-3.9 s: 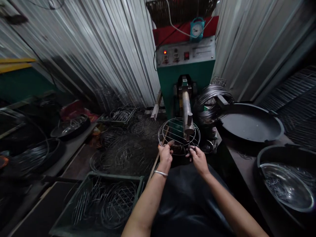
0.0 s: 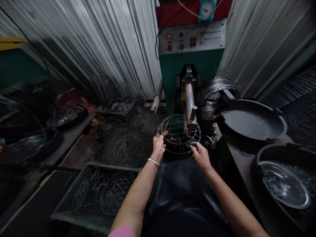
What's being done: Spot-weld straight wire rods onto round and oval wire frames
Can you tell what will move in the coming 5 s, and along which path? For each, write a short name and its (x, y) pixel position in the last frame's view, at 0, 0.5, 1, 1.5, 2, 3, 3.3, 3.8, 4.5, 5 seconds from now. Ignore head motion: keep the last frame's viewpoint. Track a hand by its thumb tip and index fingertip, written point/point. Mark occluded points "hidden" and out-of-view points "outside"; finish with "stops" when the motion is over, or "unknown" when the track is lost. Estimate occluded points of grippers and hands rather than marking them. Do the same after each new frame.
right hand: (190, 145)/(189, 145) (190, 144)/(188, 144) (190, 141)/(189, 141) (201, 146)/(199, 145) (205, 157)/(204, 157) (191, 148)/(189, 147) (189, 148)/(188, 146) (189, 144)/(188, 144) (189, 140)/(189, 141) (210, 170)/(207, 166)

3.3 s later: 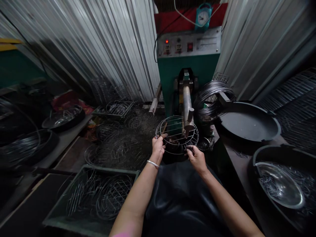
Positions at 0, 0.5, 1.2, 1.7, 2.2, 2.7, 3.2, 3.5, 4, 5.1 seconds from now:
right hand: (187, 149)/(186, 148) (186, 146)/(186, 146) (187, 141)/(187, 142) (207, 171)/(205, 167) (206, 175)/(205, 172) (192, 148)/(191, 145) (187, 146)/(185, 145) (187, 145)/(187, 145) (187, 143)/(186, 143) (208, 173)/(206, 170)

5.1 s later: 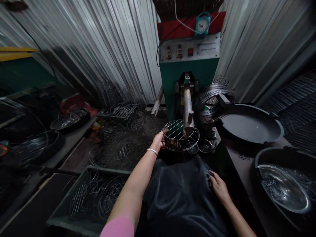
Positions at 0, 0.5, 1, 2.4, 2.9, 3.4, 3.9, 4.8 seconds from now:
right hand: (209, 174)/(207, 172) (191, 147)/(191, 146) (186, 149)/(185, 149) (202, 163)/(201, 162) (186, 149)/(183, 147) (187, 146)/(185, 147) (187, 144)/(185, 145) (188, 143)/(186, 143)

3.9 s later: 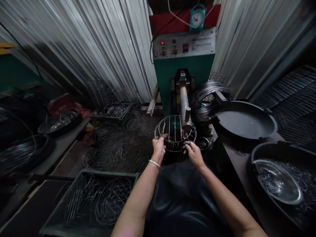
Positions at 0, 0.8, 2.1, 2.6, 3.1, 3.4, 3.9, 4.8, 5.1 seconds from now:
right hand: (185, 144)/(183, 144) (186, 142)/(184, 143) (272, 175)/(276, 177) (267, 170)/(271, 170) (268, 177)/(268, 178) (254, 174)/(255, 174) (264, 178)/(265, 174) (213, 179)/(214, 175) (216, 175)/(213, 173)

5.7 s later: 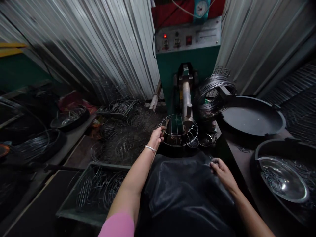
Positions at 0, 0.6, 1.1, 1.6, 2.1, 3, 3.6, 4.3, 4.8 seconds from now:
right hand: (210, 161)/(211, 162) (187, 140)/(187, 140) (188, 139)/(187, 140) (188, 137)/(187, 137) (204, 159)/(201, 157) (200, 153)/(201, 153) (211, 166)/(209, 165) (214, 170)/(213, 167) (211, 169)/(210, 168)

